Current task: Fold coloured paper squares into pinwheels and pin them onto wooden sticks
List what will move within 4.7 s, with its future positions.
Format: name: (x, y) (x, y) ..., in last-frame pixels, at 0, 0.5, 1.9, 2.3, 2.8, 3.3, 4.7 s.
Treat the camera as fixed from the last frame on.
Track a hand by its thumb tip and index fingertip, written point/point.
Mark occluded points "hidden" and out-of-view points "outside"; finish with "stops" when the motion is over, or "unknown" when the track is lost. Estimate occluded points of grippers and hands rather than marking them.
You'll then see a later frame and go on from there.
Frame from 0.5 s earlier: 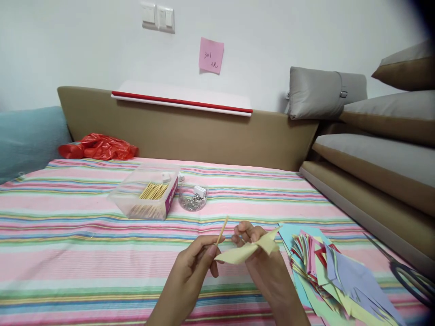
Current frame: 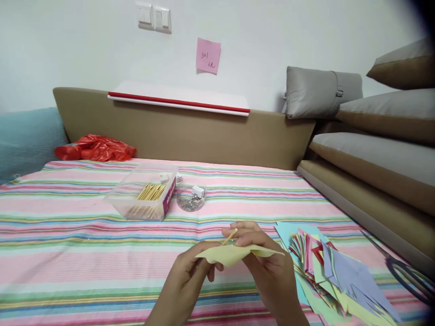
yellow paper pinwheel: (235, 254) (235, 255) (230, 262) (229, 257) (226, 274) (227, 276) (228, 212)
thin wooden stick: (226, 240) (227, 243) (223, 249) (220, 247) hidden hidden (217, 239)
left hand: (214, 253)/(227, 257) (213, 255)/(225, 253) (203, 257)/(217, 253) (199, 255)/(215, 250) (192, 258)/(209, 255) (193, 261)/(211, 257) (215, 251)/(217, 256)
right hand: (239, 247)/(236, 248) (241, 248)/(237, 249) (238, 256)/(233, 256) (235, 252)/(231, 249) (234, 268)/(230, 261) (238, 266)/(232, 264) (255, 218)/(233, 222)

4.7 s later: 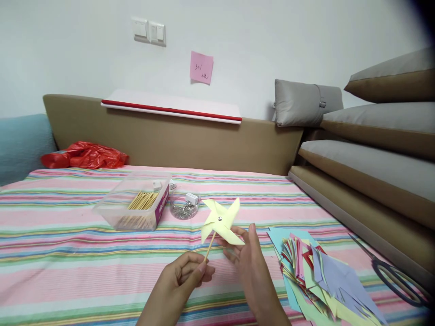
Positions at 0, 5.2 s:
yellow paper pinwheel: (221, 220) (221, 170)

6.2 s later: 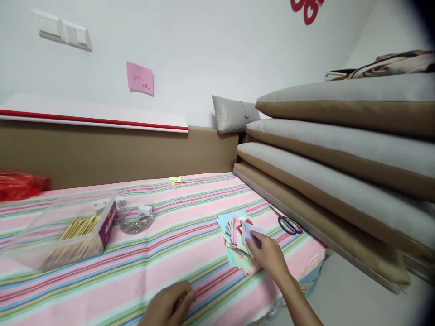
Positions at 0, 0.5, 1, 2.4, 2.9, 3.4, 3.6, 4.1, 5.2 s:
lavender paper square: (254, 234) (252, 234) (255, 238) (259, 233) (261, 234) (267, 232) (275, 231) (270, 220) (155, 256)
left hand: (196, 285)/(188, 307) (202, 291)/(196, 310) (232, 287)/(236, 280) (252, 249)/(259, 235) (264, 255)/(258, 239) (264, 254)/(258, 231) (257, 239)/(256, 229) (252, 221)/(253, 214) (154, 258)/(151, 250)
right hand: (248, 238)/(249, 232) (254, 232)/(254, 236) (258, 230)/(257, 234) (261, 237)/(257, 229) (263, 231)/(265, 228) (272, 231)/(271, 232) (280, 231)/(279, 232) (286, 220)/(282, 215) (165, 257)/(168, 246)

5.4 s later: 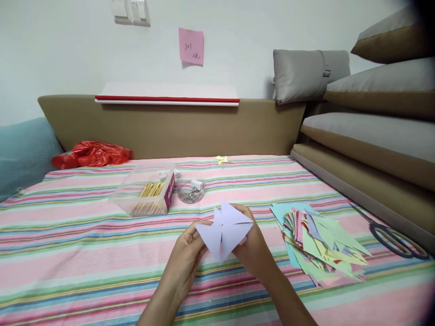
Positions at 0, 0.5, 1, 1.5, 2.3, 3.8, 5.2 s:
lavender paper square: (224, 230) (230, 220) (228, 220) (208, 219) (215, 218) (212, 220) (216, 220)
left hand: (215, 229)/(212, 225) (225, 236)/(219, 219) (223, 231)/(220, 228) (203, 219)/(202, 225) (211, 220)/(209, 214) (213, 225)/(214, 212) (214, 224)/(207, 209)
right hand: (221, 235)/(223, 211) (223, 226)/(223, 226) (217, 229)/(225, 239) (218, 226)/(220, 214) (225, 221)/(230, 223) (223, 238)/(218, 236) (231, 219)/(237, 224)

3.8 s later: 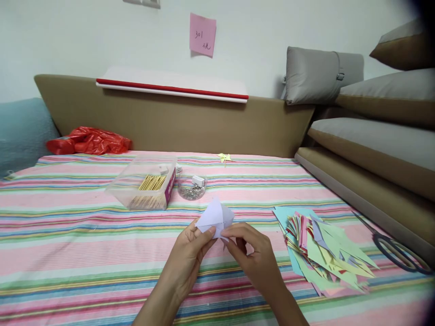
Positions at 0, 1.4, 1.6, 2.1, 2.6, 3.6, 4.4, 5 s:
lavender paper square: (215, 220) (219, 220) (220, 224) (226, 231) (228, 230) (227, 230) (217, 222) (218, 222)
left hand: (217, 225)/(218, 212) (218, 224)/(210, 207) (217, 226)/(205, 204) (222, 237)/(207, 202) (224, 229)/(224, 233) (223, 231)/(218, 231) (211, 221)/(212, 232) (216, 224)/(218, 232)
right hand: (227, 239)/(221, 238) (237, 220)/(240, 225) (243, 217)/(228, 222) (230, 233)/(227, 220) (229, 229)/(231, 217) (229, 229)/(234, 219) (227, 242)/(220, 231) (228, 239)/(224, 241)

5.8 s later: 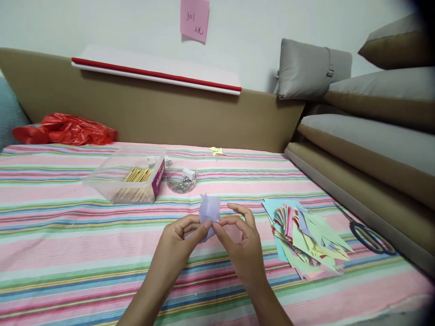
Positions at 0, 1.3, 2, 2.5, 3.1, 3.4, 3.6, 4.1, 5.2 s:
lavender paper square: (209, 216) (217, 216) (224, 216) (221, 216) (211, 216) (205, 221) (204, 223) (205, 226) (208, 223)
left hand: (212, 222)/(214, 226) (213, 223)/(217, 224) (214, 225)/(211, 216) (220, 220)/(220, 220) (204, 211)/(208, 206) (205, 213)/(209, 209) (203, 215)/(209, 211) (203, 216)/(208, 215) (212, 219)/(216, 219)
right hand: (217, 224)/(218, 226) (216, 224)/(214, 219) (223, 220)/(220, 217) (223, 218)/(220, 209) (250, 209)/(239, 204) (229, 228)/(221, 220) (226, 232)/(212, 231) (218, 248)/(208, 233) (216, 229)/(216, 236)

